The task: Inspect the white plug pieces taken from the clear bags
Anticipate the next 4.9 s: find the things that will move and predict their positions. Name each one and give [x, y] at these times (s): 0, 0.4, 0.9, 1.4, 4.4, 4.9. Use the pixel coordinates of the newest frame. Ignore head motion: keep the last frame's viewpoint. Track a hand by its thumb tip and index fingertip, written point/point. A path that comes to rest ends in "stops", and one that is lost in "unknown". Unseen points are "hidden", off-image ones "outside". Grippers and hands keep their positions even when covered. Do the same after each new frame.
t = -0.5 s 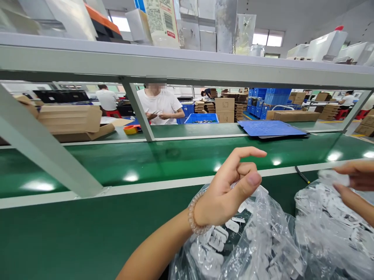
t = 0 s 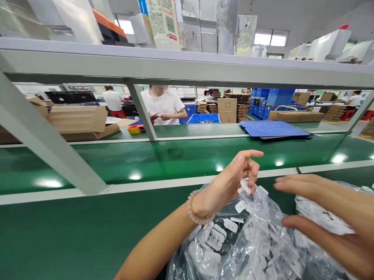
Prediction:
white plug piece: hidden [267, 177] [279, 179] [267, 161] hidden hidden
left hand: [249, 154]/[267, 159] [251, 160]/[263, 157] [277, 196]/[272, 176] [253, 160]/[260, 164] unknown
right hand: [275, 221]/[264, 187] [260, 194]/[265, 168] [287, 193]/[275, 167] [256, 171]/[275, 155] [257, 243]/[250, 231] [230, 253]/[226, 216]

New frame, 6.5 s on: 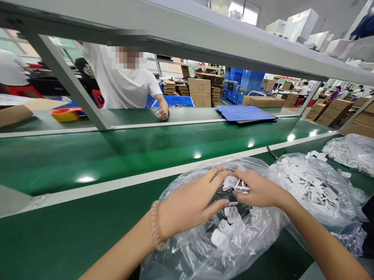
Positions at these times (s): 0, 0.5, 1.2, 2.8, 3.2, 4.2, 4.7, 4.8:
handful of white plug pieces: [238, 187] [233, 175] [233, 179] [272, 200] [264, 196] [254, 164] [236, 165] [234, 166]
white plug piece: hidden hidden [197, 157] [233, 191] [232, 184] hidden hidden hidden
left hand: [228, 200]/[232, 175] [231, 188]/[237, 166] [206, 168]/[208, 135] [226, 199]/[212, 205] [226, 185]/[216, 190] [261, 166]/[262, 161] [235, 170]/[240, 162] [233, 170]/[239, 163]
right hand: [237, 196]/[235, 188] [230, 189]/[220, 181] [231, 192]/[221, 191] [245, 199]/[234, 197] [241, 191]/[234, 188] unknown

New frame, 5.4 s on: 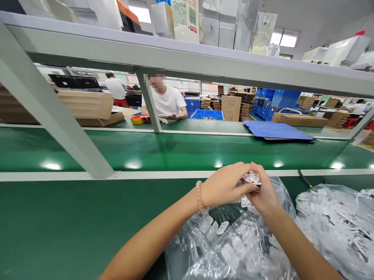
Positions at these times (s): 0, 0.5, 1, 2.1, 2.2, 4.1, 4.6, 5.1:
handful of white plug pieces: [252, 179] [251, 183] [253, 177] [269, 182] [268, 184] [269, 179] [271, 196] [266, 197]
white plug piece: hidden hidden hidden hidden hidden [250, 163] [254, 178] [247, 173]
left hand: [253, 186]/[256, 178] [242, 180]/[249, 181] [235, 167]/[245, 167] [254, 180]/[251, 167] [253, 180]/[251, 168] unknown
right hand: [250, 162]/[251, 171] [244, 164]/[249, 174] [245, 165]/[244, 171] [258, 163]/[258, 169] [257, 163]/[256, 169] [259, 167]/[257, 170] [258, 176]/[252, 180] [253, 179]/[253, 186]

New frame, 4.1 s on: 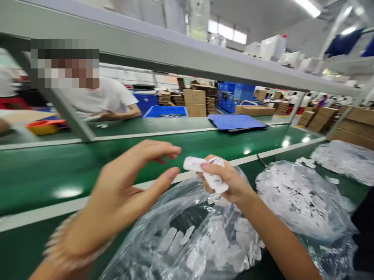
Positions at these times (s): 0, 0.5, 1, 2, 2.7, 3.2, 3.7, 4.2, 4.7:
handful of white plug pieces: [215, 177] [215, 195] [207, 200] [205, 204] [208, 195] [209, 191] [203, 189] [220, 183] [223, 203]
white plug piece: [195, 164] [194, 182] [184, 180] [175, 190] hidden hidden hidden hidden hidden
white plug piece: hidden hidden hidden hidden hidden hidden [190, 175] [197, 177] [197, 193]
right hand: [201, 168]/[206, 169] [198, 179]/[200, 182] [190, 185]/[198, 190] [190, 187]/[190, 192] unknown

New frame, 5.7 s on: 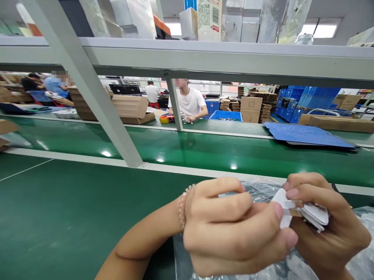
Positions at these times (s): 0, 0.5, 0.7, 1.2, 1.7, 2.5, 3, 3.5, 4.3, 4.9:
handful of white plug pieces: [313, 215] [259, 190] [267, 183] [282, 195] [294, 194] [334, 216] [300, 198] [298, 193] [295, 186] [310, 196]
white plug piece: hidden hidden hidden hidden [278, 193] [284, 197] [303, 184] hidden hidden hidden
white plug piece: hidden hidden hidden hidden hidden hidden hidden hidden [283, 191] [287, 185]
left hand: [267, 232]/[273, 242] outside outside [286, 213]/[286, 198] [271, 194]/[275, 199] [269, 194]/[267, 199] [297, 183]/[322, 187] outside/[361, 224] [287, 184]/[283, 190] [286, 180]/[280, 194]
right hand: [280, 199]/[293, 201] [276, 168]/[280, 174] [285, 171]/[288, 174] [281, 168]/[270, 178] [281, 171]/[275, 180] [287, 206]/[306, 202] [304, 168]/[281, 177] [297, 154]/[289, 172] [289, 165]/[277, 179] [295, 179]/[285, 198]

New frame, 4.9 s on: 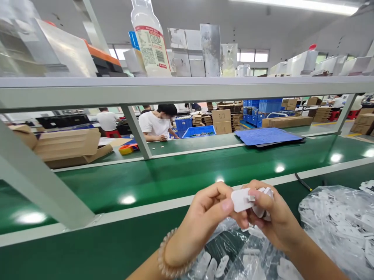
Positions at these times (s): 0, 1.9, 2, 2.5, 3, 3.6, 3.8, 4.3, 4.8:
handful of white plug pieces: [264, 202] outside [344, 204] [263, 225] [250, 217] [271, 207] [270, 207] [264, 187] [248, 191]
white plug piece: hidden hidden hidden hidden [249, 231] [245, 219] [245, 219] [250, 199] hidden
left hand: [236, 199]/[238, 212] [248, 227]/[255, 223] [254, 236]/[265, 229] [254, 232]/[264, 225] [244, 220]/[250, 230] [230, 216]/[233, 220] [234, 220]/[234, 222] [233, 206]/[240, 205] [339, 224]/[346, 223]
right hand: [248, 192]/[249, 209] [363, 190]/[369, 181] [306, 222]/[319, 215] outside/[241, 234] [264, 228]/[234, 212] [257, 215]/[252, 212] [257, 219]/[253, 211] [251, 186]/[251, 191] [239, 174]/[238, 187]

